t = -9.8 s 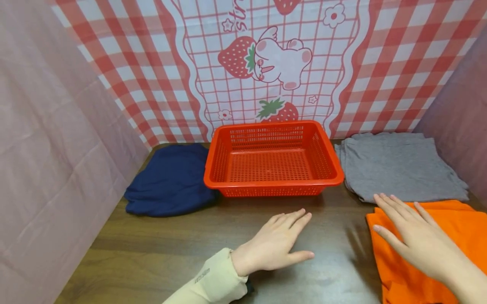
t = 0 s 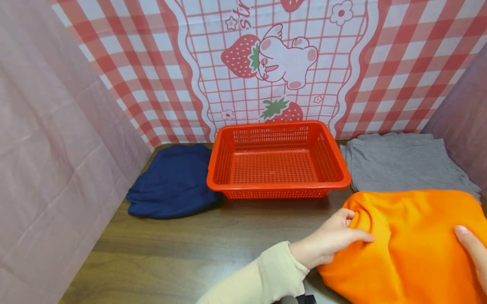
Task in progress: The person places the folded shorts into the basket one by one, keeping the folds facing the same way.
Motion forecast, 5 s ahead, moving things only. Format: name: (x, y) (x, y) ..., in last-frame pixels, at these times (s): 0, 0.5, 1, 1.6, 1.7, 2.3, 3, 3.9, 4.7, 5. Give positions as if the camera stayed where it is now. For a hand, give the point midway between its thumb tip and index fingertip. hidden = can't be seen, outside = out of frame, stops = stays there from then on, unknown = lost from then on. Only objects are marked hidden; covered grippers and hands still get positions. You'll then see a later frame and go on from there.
folded orange shorts: (411, 250) (408, 242) (402, 235) (396, 226) (393, 223) (373, 204) (359, 197) (335, 185) (319, 177) (313, 176)
left hand: (369, 227) (365, 216) (358, 209) (353, 197) (351, 194) (335, 177) (322, 168) (302, 158) (286, 149) (281, 147)
right hand: (467, 225) (463, 214) (453, 208) (451, 196) unknown

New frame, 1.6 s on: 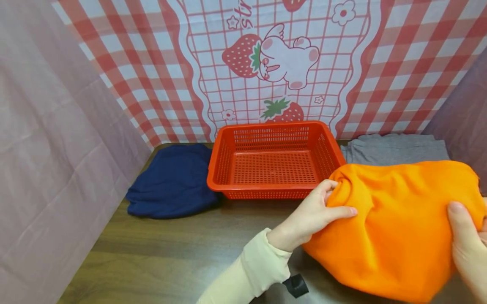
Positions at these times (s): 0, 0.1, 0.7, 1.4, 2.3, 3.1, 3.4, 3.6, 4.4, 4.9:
folded orange shorts: (397, 228) (395, 225) (375, 206) (360, 198) (336, 186) (320, 178) (314, 177) (310, 176) (307, 173) (303, 171)
left hand: (354, 198) (352, 195) (337, 178) (323, 169) (303, 158) (287, 150) (282, 147) (278, 146) (270, 144) (267, 144)

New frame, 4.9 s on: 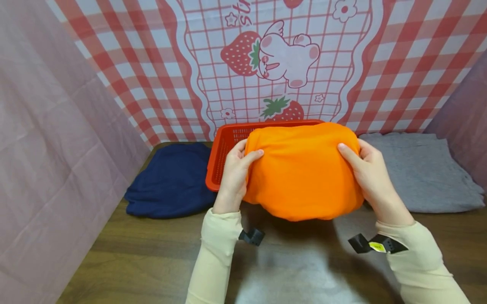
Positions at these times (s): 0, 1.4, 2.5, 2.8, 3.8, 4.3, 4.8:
folded orange shorts: (303, 171) (298, 169) (291, 159) (289, 154) (284, 150) (281, 155) (280, 159)
left hand: (266, 143) (262, 144) (258, 135) (257, 130) (254, 131) (252, 137) (254, 142)
right hand: (341, 143) (336, 136) (328, 124) (327, 118) (320, 120) (315, 132) (313, 139)

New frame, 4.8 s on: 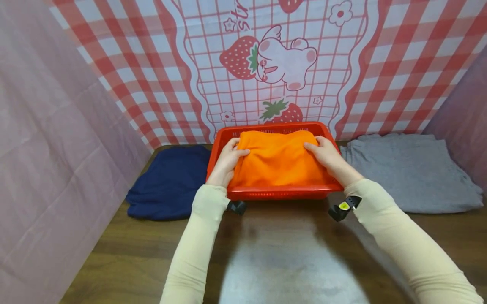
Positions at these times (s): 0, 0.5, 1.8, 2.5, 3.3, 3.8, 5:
left hand: (253, 144) (252, 147) (251, 150) (259, 155) (266, 175) (263, 182) (263, 171)
right hand: (311, 140) (311, 146) (308, 147) (305, 149) (295, 171) (296, 175) (301, 173)

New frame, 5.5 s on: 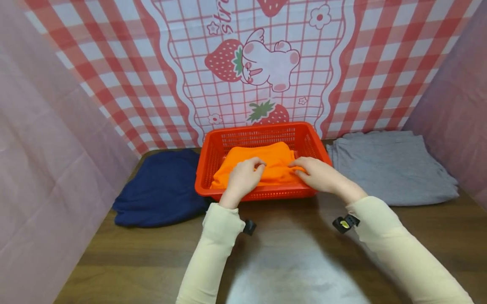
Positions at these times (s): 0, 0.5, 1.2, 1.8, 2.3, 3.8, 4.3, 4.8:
left hand: (270, 164) (275, 167) (271, 165) (286, 170) (305, 181) (333, 203) stops
right hand: (295, 170) (298, 170) (298, 171) (310, 164) (331, 154) (354, 154) (355, 154) (359, 155)

